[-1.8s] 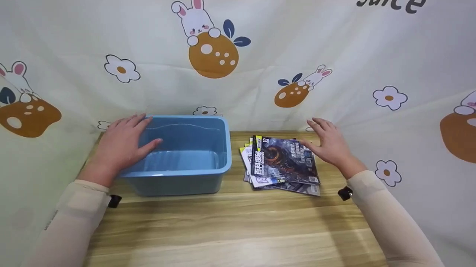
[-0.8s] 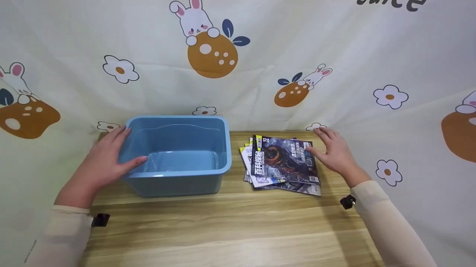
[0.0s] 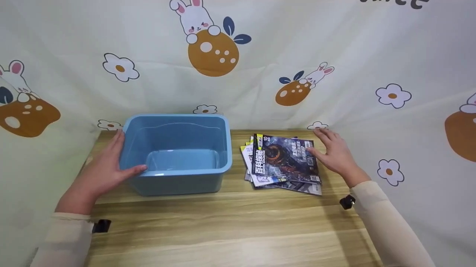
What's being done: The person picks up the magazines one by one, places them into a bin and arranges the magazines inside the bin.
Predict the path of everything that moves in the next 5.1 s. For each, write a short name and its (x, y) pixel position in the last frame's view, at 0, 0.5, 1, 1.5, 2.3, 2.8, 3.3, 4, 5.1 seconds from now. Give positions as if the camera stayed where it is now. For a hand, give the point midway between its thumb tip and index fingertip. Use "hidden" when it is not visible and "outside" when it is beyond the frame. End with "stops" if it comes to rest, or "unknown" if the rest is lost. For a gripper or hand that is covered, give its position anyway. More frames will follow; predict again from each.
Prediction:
dark magazine with orange ring cover: (286, 158) (286, 158) (286, 158) (286, 158) (285, 157) (285, 157) (286, 156) (287, 149) (275, 132)
right hand: (308, 142) (308, 145) (307, 150) (307, 155) (302, 157) (301, 158) (302, 154) (306, 148) (298, 130)

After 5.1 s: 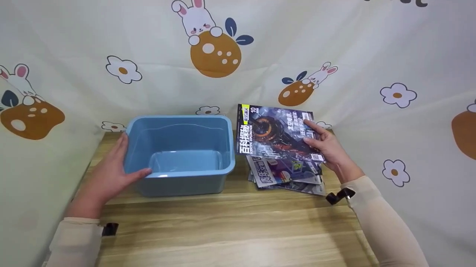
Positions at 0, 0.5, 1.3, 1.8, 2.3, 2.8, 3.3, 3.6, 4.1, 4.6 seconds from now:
dark magazine with orange ring cover: (278, 133) (265, 129) (232, 131) (215, 133) (198, 137) (187, 139) (179, 141) stops
right hand: (301, 130) (288, 126) (257, 124) (241, 126) (223, 128) (210, 131) (201, 131) (199, 132) stops

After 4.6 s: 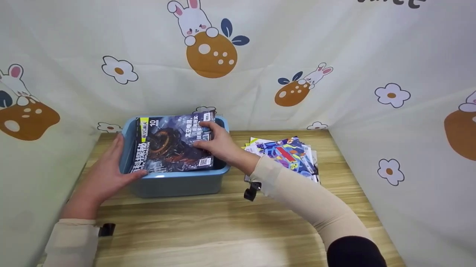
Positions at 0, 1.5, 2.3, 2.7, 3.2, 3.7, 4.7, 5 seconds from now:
dark magazine with orange ring cover: (174, 143) (183, 152) stops
right hand: (193, 136) (241, 134) (274, 144) (282, 143) (292, 143) (298, 144) (294, 151) (292, 154)

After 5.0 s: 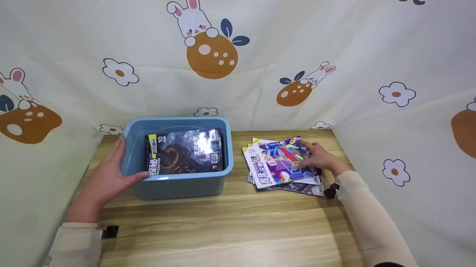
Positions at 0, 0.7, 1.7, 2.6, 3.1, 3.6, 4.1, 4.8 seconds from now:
colorful purple cartoon magazine: (280, 162) (280, 163) (279, 162) (279, 159) (278, 157) (280, 151) (280, 146) (280, 136)
right hand: (294, 155) (293, 156) (293, 156) (294, 154) (295, 152) (297, 149) (298, 145) (300, 135)

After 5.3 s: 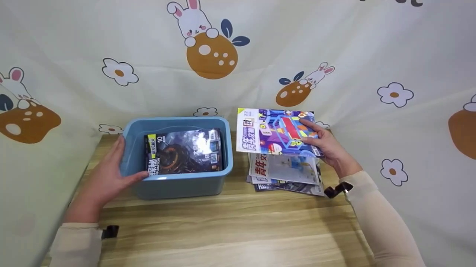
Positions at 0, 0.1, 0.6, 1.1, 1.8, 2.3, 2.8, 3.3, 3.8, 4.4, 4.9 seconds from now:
colorful purple cartoon magazine: (277, 132) (276, 131) (273, 127) (263, 127) (244, 129) (230, 129) (214, 130) (197, 137) (186, 142) (177, 146) (176, 147)
right hand: (298, 130) (298, 129) (294, 126) (285, 124) (268, 123) (255, 123) (239, 124) (220, 129) (207, 134) (195, 136) (193, 137)

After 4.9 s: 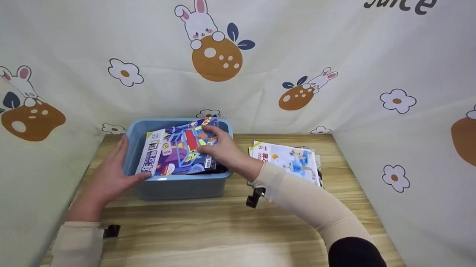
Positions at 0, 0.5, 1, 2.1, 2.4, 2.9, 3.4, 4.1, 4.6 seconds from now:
colorful purple cartoon magazine: (178, 148) (179, 150) (181, 152) (187, 164) stops
right hand: (196, 139) (195, 140) (193, 139) (214, 134) (234, 136) (260, 148) (284, 154) (301, 162) (305, 165)

